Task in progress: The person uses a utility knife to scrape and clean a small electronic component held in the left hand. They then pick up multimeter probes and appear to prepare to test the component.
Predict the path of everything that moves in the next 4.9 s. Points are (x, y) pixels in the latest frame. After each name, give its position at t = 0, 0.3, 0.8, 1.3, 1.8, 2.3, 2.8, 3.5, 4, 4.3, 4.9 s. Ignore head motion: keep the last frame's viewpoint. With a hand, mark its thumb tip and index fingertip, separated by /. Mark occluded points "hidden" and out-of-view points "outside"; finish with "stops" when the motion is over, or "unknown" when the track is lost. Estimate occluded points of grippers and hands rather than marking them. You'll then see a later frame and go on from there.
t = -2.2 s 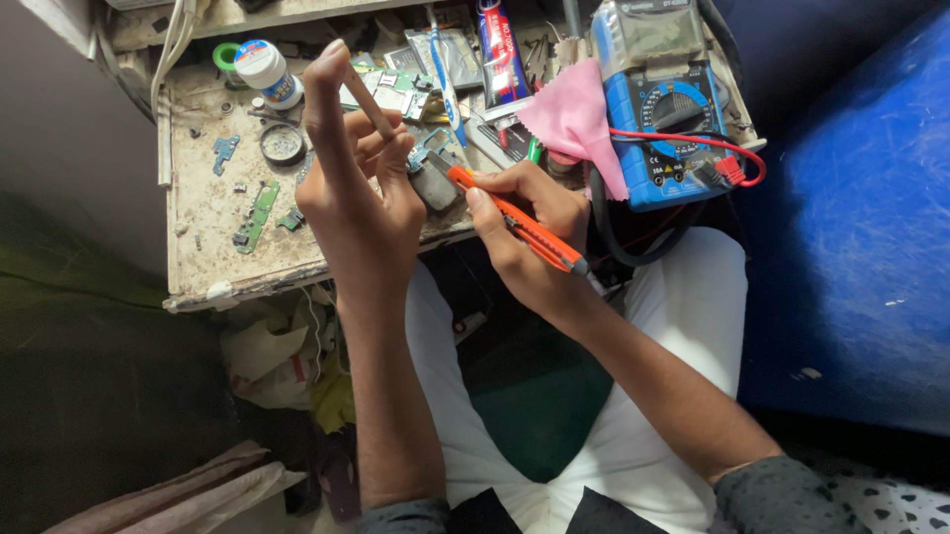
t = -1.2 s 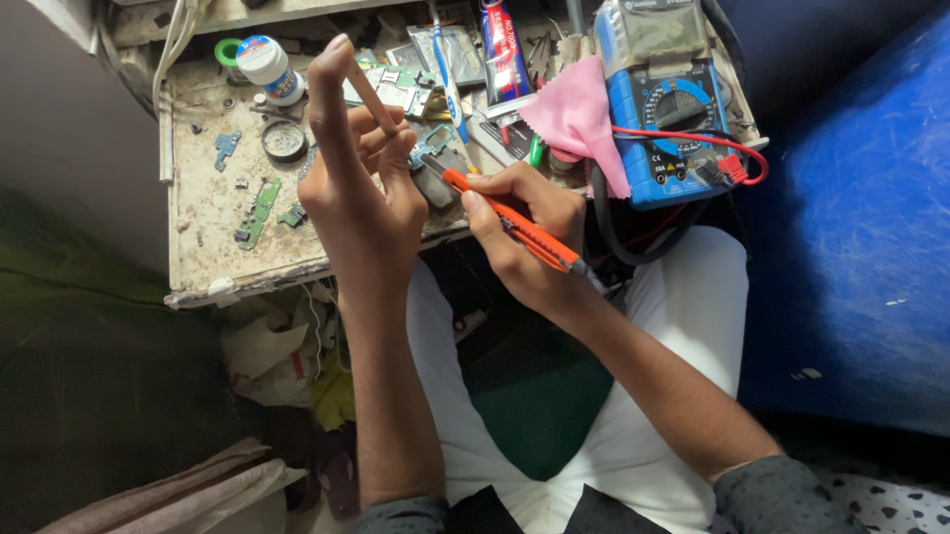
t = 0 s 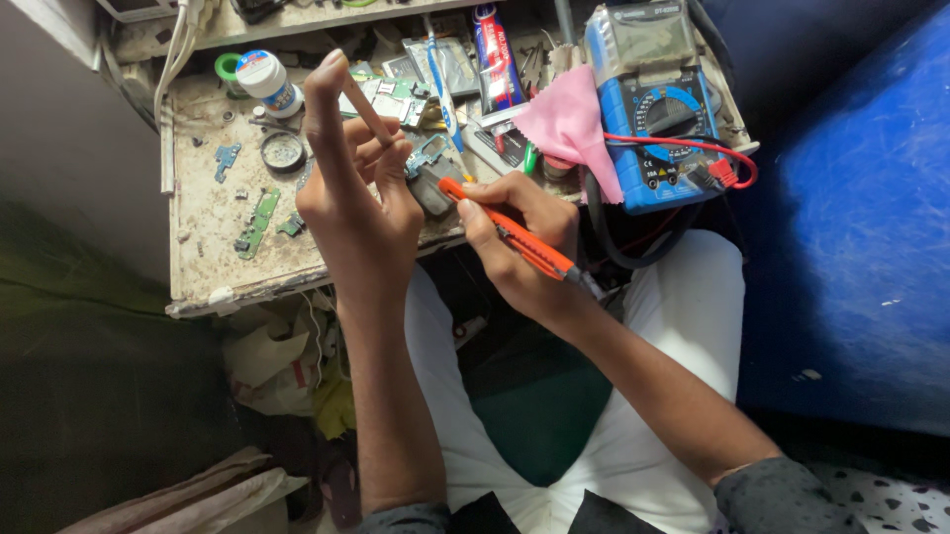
orange utility knife: (506, 227) (505, 230) (511, 226) (528, 216) (531, 204) (544, 195) (549, 233) (546, 193) (550, 199) (542, 199) (503, 205)
right hand: (467, 201)/(472, 193) (464, 204)/(469, 196) (472, 201)/(476, 195) (496, 189)/(486, 186) (519, 193)/(508, 176) (537, 191)/(519, 161) (547, 239)/(511, 201) (516, 181)/(530, 165) (524, 194)/(570, 191) (511, 196)/(559, 188) (483, 200)/(490, 181)

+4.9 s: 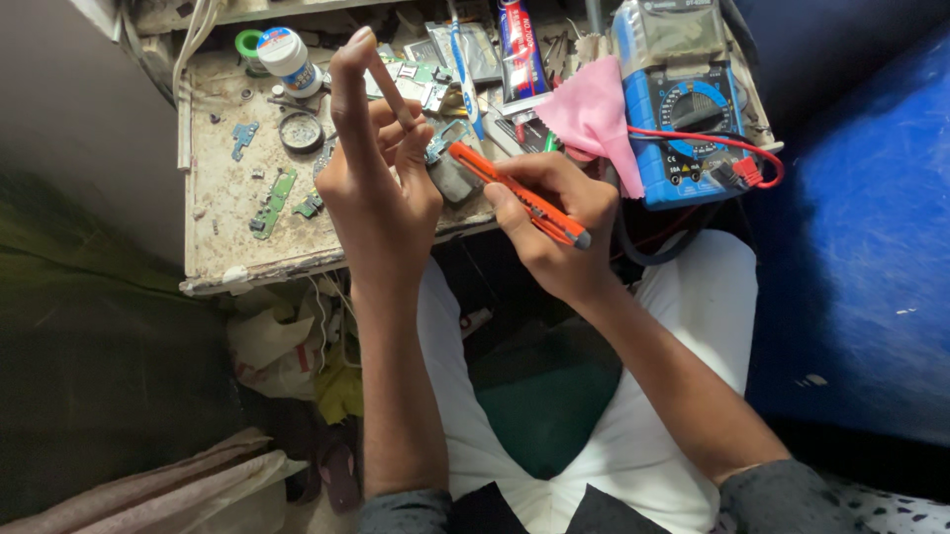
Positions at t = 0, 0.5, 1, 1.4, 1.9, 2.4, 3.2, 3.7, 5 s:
left hand: (415, 112)/(355, 60) (413, 115)/(353, 62) (408, 117)/(356, 55) (412, 113)/(358, 59) (409, 119)/(353, 54) (419, 121)/(370, 63) (419, 124)/(370, 61) (418, 119)/(369, 59) (417, 112)/(397, 44)

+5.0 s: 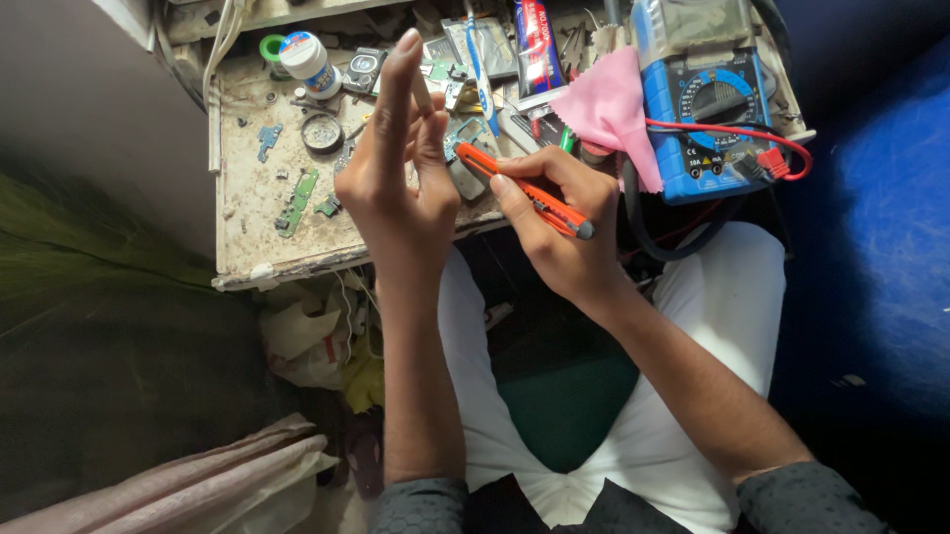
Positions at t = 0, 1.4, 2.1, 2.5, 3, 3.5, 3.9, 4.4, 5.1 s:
metal tweezers: (423, 98) (422, 84) (416, 90) (408, 92) (405, 90) (410, 93) stops
left hand: (426, 108)/(402, 41) (423, 97)/(405, 27) (399, 121)/(388, 23) (391, 116)/(371, 38) (406, 112)/(375, 44) (415, 106)/(381, 49) stops

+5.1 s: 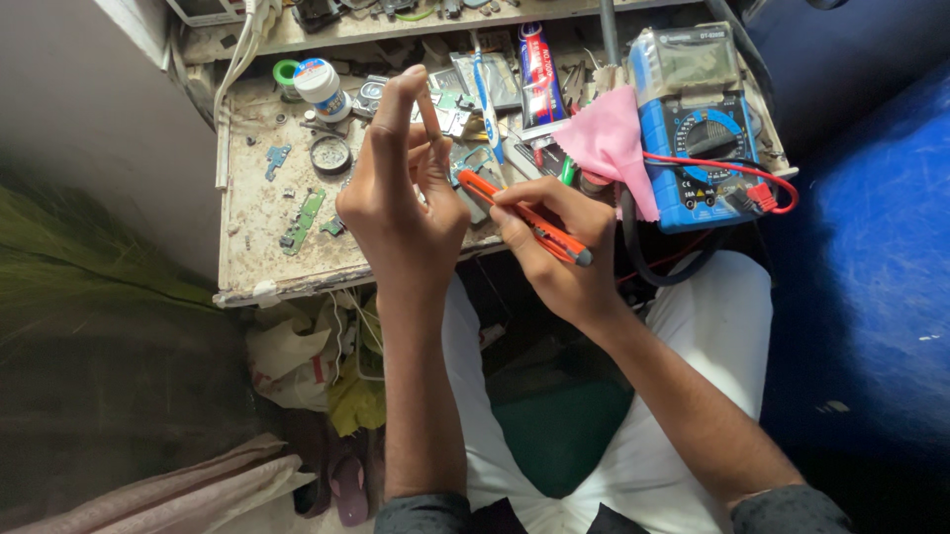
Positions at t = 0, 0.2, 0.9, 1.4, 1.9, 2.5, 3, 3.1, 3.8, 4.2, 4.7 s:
orange utility knife: (522, 217) (526, 218) (517, 189) (533, 208) (531, 215) stops
right hand: (501, 209)/(504, 199) (503, 212)/(503, 199) (522, 199)/(514, 177) (529, 208)/(533, 203) (526, 213)/(530, 214) stops

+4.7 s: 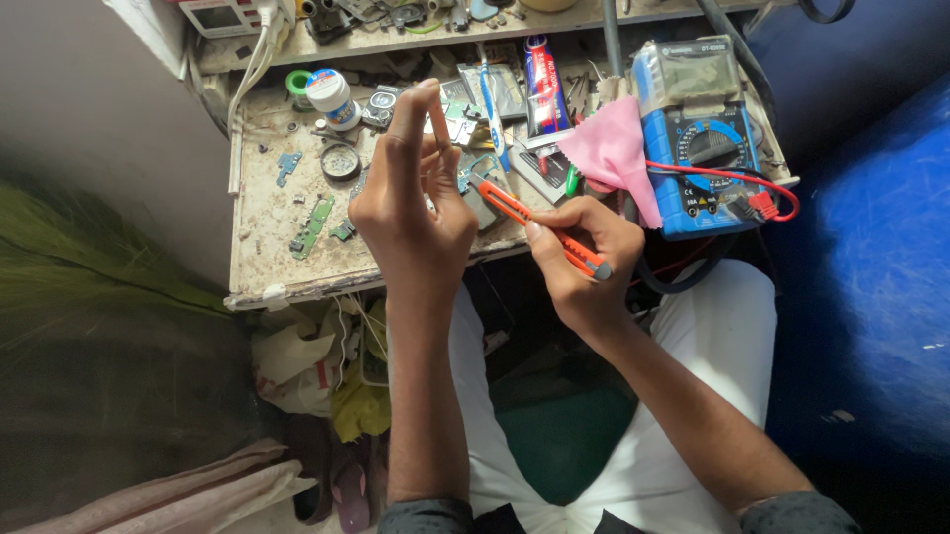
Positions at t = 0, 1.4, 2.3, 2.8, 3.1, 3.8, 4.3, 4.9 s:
metal tweezers: (442, 135) (442, 136) (435, 144) (437, 139) (429, 136) (425, 143) (428, 142) (410, 142)
left hand: (437, 155)/(422, 85) (440, 153)/(419, 95) (445, 151)/(409, 104) (440, 146)/(411, 103) (432, 142)/(404, 94) (432, 149)/(403, 115) (441, 148)/(400, 110) (426, 151)/(352, 118)

